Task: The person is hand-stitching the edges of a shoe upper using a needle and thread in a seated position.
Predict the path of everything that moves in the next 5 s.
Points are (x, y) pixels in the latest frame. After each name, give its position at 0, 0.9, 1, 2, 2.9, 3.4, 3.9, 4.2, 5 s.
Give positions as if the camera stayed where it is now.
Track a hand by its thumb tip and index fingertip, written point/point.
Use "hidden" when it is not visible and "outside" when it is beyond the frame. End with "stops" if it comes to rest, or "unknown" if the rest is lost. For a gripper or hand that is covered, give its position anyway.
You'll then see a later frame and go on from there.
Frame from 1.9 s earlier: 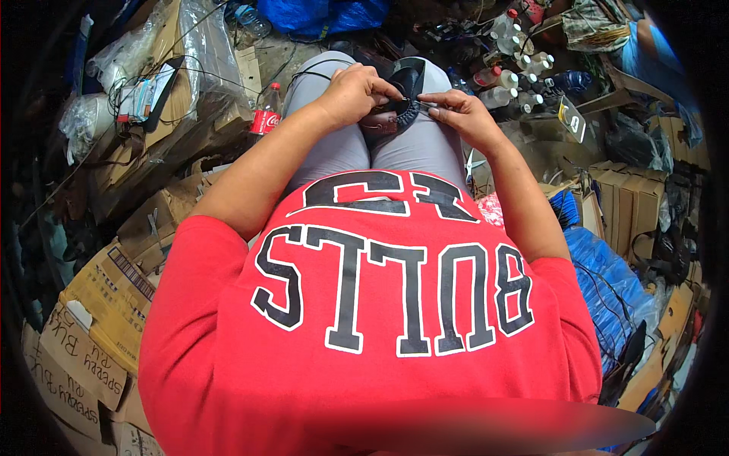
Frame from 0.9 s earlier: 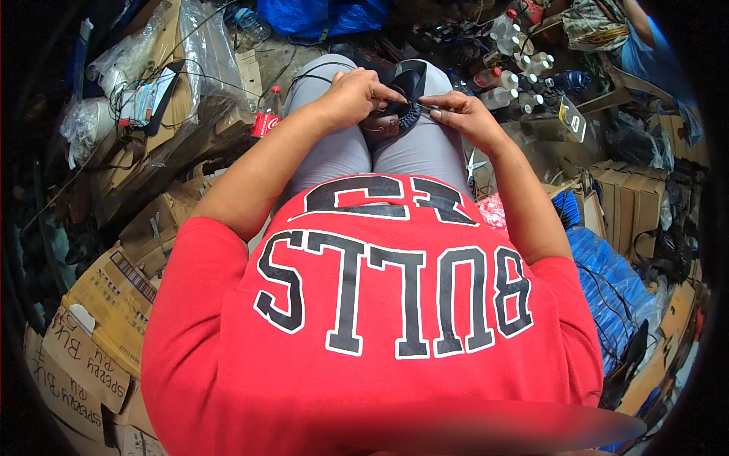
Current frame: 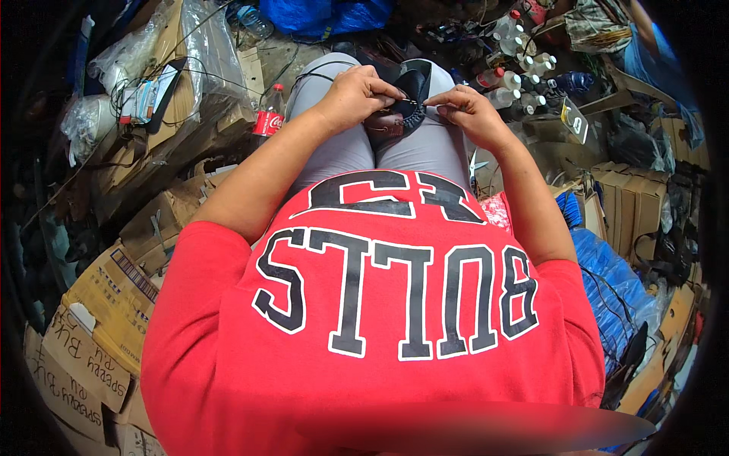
long black stitching thread: (313, 75) (314, 75) (314, 75) (437, 121) (322, 77) (435, 117) (420, 111) (445, 112) (450, 116)
left hand: (388, 103)/(400, 96) (393, 108)/(402, 97) (393, 108)/(401, 96) (387, 102)/(389, 96) (393, 101)/(395, 99) (374, 104)/(379, 103) (363, 107)/(368, 106) (253, 86)/(253, 88) unknown
right hand: (440, 111)/(429, 103) (433, 116)/(424, 102) (432, 115)/(423, 101) (440, 107)/(443, 105) (435, 108)/(431, 105) (440, 103)/(439, 99) (436, 111)/(435, 107) (505, 102)/(505, 106) (613, 196)/(616, 192)

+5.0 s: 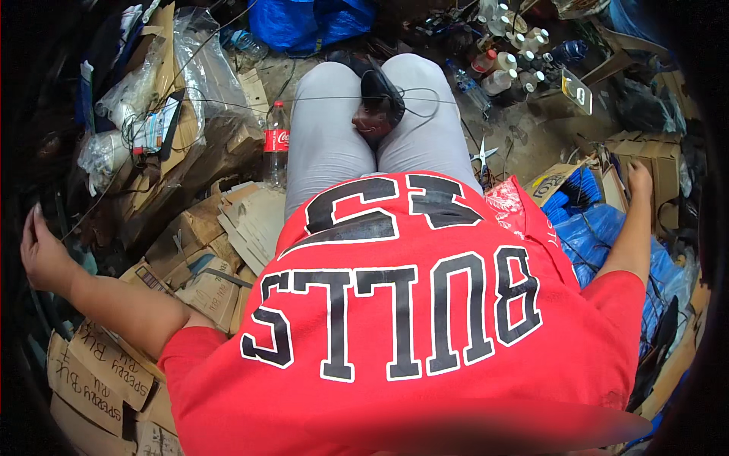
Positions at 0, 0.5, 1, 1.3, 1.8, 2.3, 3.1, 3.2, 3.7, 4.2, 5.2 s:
black and brown leather shoe upper: (378, 104) (379, 102) (377, 104) (377, 104) (384, 108) (384, 109) (383, 109) (384, 108) (381, 108) (378, 97) (392, 99)
metal sewing needle: hidden hidden hidden hidden (424, 89) (412, 97) (406, 99) (405, 99) (401, 101) hidden hidden
long black stitching thread: (419, 100) (418, 100) (420, 99) (426, 105) (430, 105) (337, 126) (336, 128) (337, 125) (302, 96) (425, 99) (436, 100)
left hand: (44, 194)/(43, 194) (356, 118)/(355, 99) (173, 140)/(180, 144) (334, 95)/(324, 65) (402, 96)/(396, 86) (407, 93)/(406, 86) (394, 100)/(405, 92) (395, 96)/(403, 87) (393, 90)/(395, 72) (295, 72)/(306, 90) (381, 134)/(380, 108)
right hand: (623, 157)/(625, 153) (444, 117)/(444, 109) (529, 105)/(529, 109) (499, 93)/(494, 89) (431, 93)/(424, 88) (421, 103)/(416, 96) (419, 95)/(413, 95) (414, 97)/(410, 96) (410, 100)/(410, 96) (469, 50)/(455, 58) (399, 85)/(403, 72)

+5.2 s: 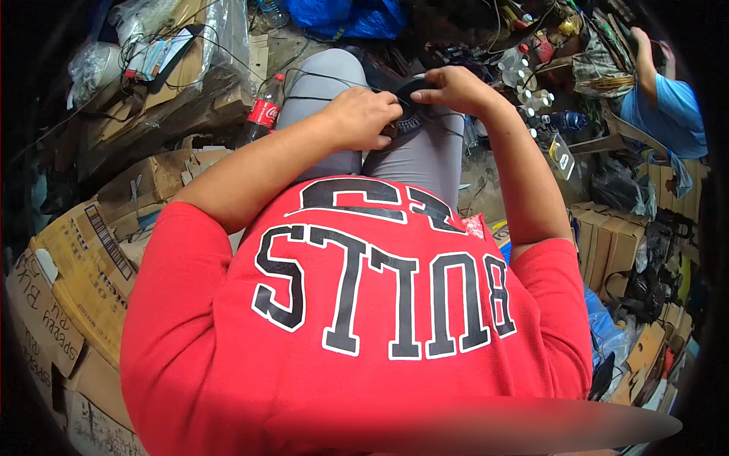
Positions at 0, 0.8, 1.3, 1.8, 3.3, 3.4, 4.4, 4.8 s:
metal sewing needle: hidden hidden (436, 138) (430, 121) (427, 122) stops
long black stitching thread: (444, 125) (438, 137) (446, 122) (455, 162) (448, 144) (447, 147) (322, 71) (324, 69)
left hand: (381, 139)/(390, 114) (428, 108)/(434, 89) (429, 116)/(429, 103) (412, 110)/(426, 106) (417, 115)/(433, 105) (416, 113)/(433, 103) (397, 115)/(406, 110) (395, 115)/(406, 110)
right hand: (416, 99)/(423, 88) (433, 113)/(445, 115) (447, 145)/(462, 157) (446, 134)/(441, 127) (439, 130)/(430, 121) (433, 132)/(426, 121) (438, 137)/(429, 122) (442, 126)/(429, 120)

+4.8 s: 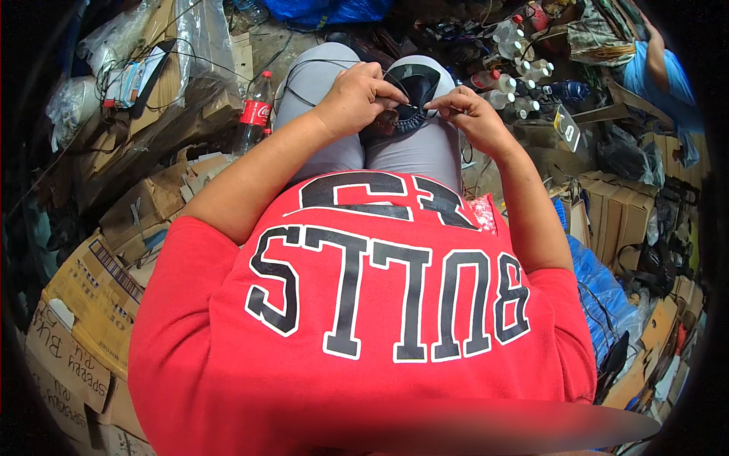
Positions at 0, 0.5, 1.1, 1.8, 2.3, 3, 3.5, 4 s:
long black stitching thread: (310, 64) (311, 63) (312, 63) (312, 61) (307, 84) (445, 107) (304, 82) (454, 104)
left hand: (391, 105)/(403, 99) (393, 106)/(404, 101) (392, 106)/(403, 101) (393, 110)/(402, 99) (401, 101)/(396, 96) (403, 101)/(403, 98) (383, 103)/(387, 100) (352, 52)/(351, 53)
right hand: (442, 112)/(428, 106) (442, 114)/(428, 108) (445, 118)/(428, 109) (431, 119)/(422, 101) (428, 106)/(434, 108) (473, 92)/(473, 89) (439, 113)/(432, 111) (510, 52)/(489, 48)

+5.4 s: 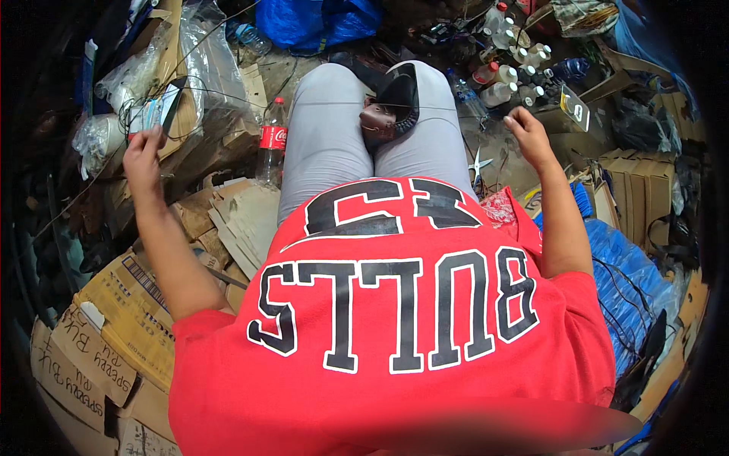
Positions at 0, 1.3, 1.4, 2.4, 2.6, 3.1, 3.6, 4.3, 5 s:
long black stitching thread: (435, 109) (338, 153) (338, 153) (428, 108) (433, 104) (437, 115) (441, 116) (437, 120) (435, 119)
left hand: (155, 127)/(160, 131) (405, 110)/(413, 102) (405, 110)/(415, 102) (316, 170)/(311, 165) (299, 107)/(292, 128) (282, 52)/(281, 79) (389, 143)/(391, 115) (412, 94)/(409, 68) (413, 98)/(409, 84)
right hand: (504, 120)/(509, 123) (432, 121)/(424, 112) (433, 121)/(424, 111) (450, 96)/(453, 99) (497, 71)/(477, 72) (496, 89)/(492, 113) (429, 91)/(423, 65) (417, 99)/(432, 100) (452, 116)/(458, 120)

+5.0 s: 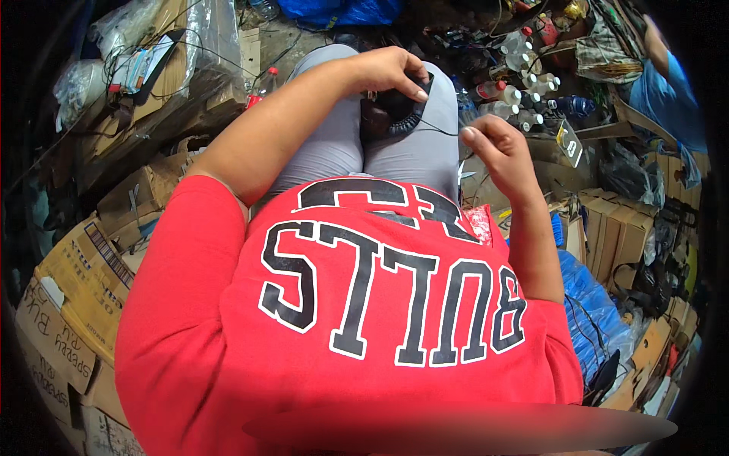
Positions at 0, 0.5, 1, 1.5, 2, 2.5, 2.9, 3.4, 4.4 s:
metal sewing needle: hidden (427, 112) (422, 111) (426, 111) (408, 107) (411, 108) (412, 108) stops
long black stitching thread: (441, 129) (437, 131) (433, 129) (443, 131) (432, 131) (429, 134) (285, 124) (286, 119) (285, 118)
left hand: (422, 102)/(420, 86) (408, 103)/(426, 96) (411, 103)/(426, 96) (413, 106)/(429, 94) (388, 80)/(412, 72) (320, 100)/(335, 96) (384, 114)/(386, 109) (387, 112)/(393, 106) (392, 104)/(403, 101)
right hand: (462, 133)/(465, 137) (444, 124)/(435, 114) (441, 121)/(433, 111) (442, 123)/(429, 113) (431, 125)/(427, 113) (430, 135)/(425, 115) (427, 140)/(421, 117) (436, 136)/(424, 115) (440, 118)/(426, 111)

